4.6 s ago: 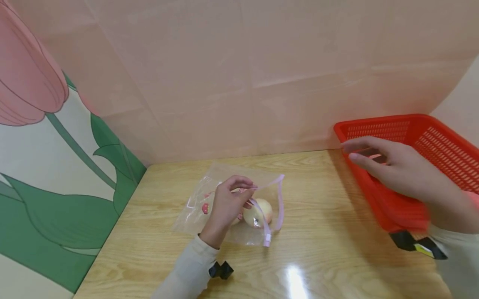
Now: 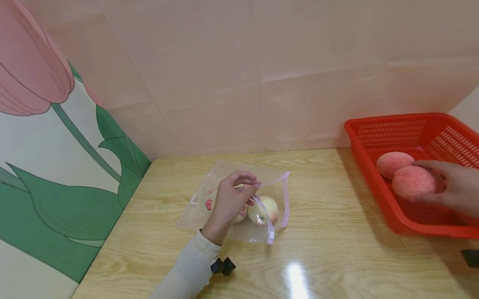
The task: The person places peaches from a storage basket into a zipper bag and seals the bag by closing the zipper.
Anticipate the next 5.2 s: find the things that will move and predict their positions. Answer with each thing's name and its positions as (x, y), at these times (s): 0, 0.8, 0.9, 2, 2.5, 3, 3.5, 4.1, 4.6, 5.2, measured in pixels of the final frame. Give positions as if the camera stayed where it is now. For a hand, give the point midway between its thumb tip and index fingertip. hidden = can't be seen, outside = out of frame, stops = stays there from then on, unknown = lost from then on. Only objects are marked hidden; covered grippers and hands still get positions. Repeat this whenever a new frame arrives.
pink peach with cream end: (416, 183) (413, 176) (413, 175) (411, 172) (393, 175) (384, 179) (363, 186) (319, 199) (308, 206) (297, 209)
right hand: (423, 181) (418, 175) (417, 174) (415, 170) (396, 176) (387, 180) (365, 187) (324, 201) (313, 207) (304, 209)

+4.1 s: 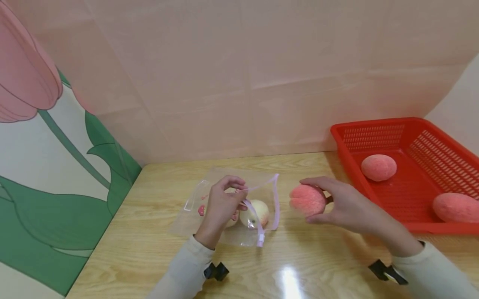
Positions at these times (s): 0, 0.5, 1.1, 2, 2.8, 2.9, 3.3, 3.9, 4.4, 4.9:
pink and cream peach: (225, 211) (225, 211) (225, 211) (220, 208) (214, 207) (214, 207) (211, 206) stops
pale cream peach: (254, 214) (254, 214) (254, 214) (247, 211) (243, 209) (243, 209) (236, 207) (233, 206) stops
pink peach with cream end: (308, 200) (298, 207) (288, 210) (274, 214) (272, 216) (271, 216) (264, 215) (261, 214) (258, 215) (249, 213)
right hand: (313, 202) (303, 208) (294, 210) (281, 214) (290, 219) (290, 219) (282, 218) (287, 219) (285, 221) (276, 219)

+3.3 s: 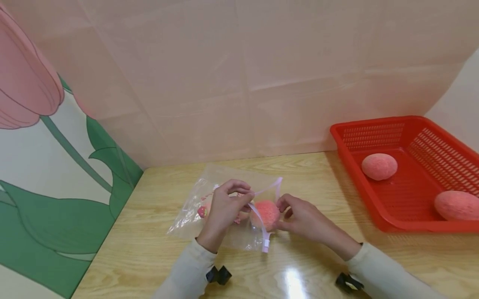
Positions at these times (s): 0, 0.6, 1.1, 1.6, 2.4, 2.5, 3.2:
pink peach with cream end: (265, 216) (262, 215) (259, 216) (250, 214) (255, 214) stops
right hand: (283, 219) (288, 219) (286, 222) (277, 220) (288, 210) (289, 210) (346, 152)

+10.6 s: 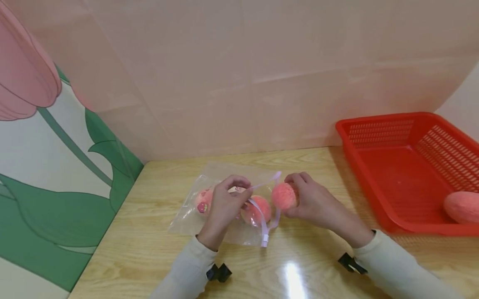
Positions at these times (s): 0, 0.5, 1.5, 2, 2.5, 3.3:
pink peach with cream end: (255, 210) (249, 215) (243, 218) (239, 220) stops
small pink peach: (285, 196) (274, 208) (270, 206) (268, 210) (263, 204) (261, 200)
right hand: (294, 199) (282, 211) (277, 207) (279, 211) (281, 213) (291, 208)

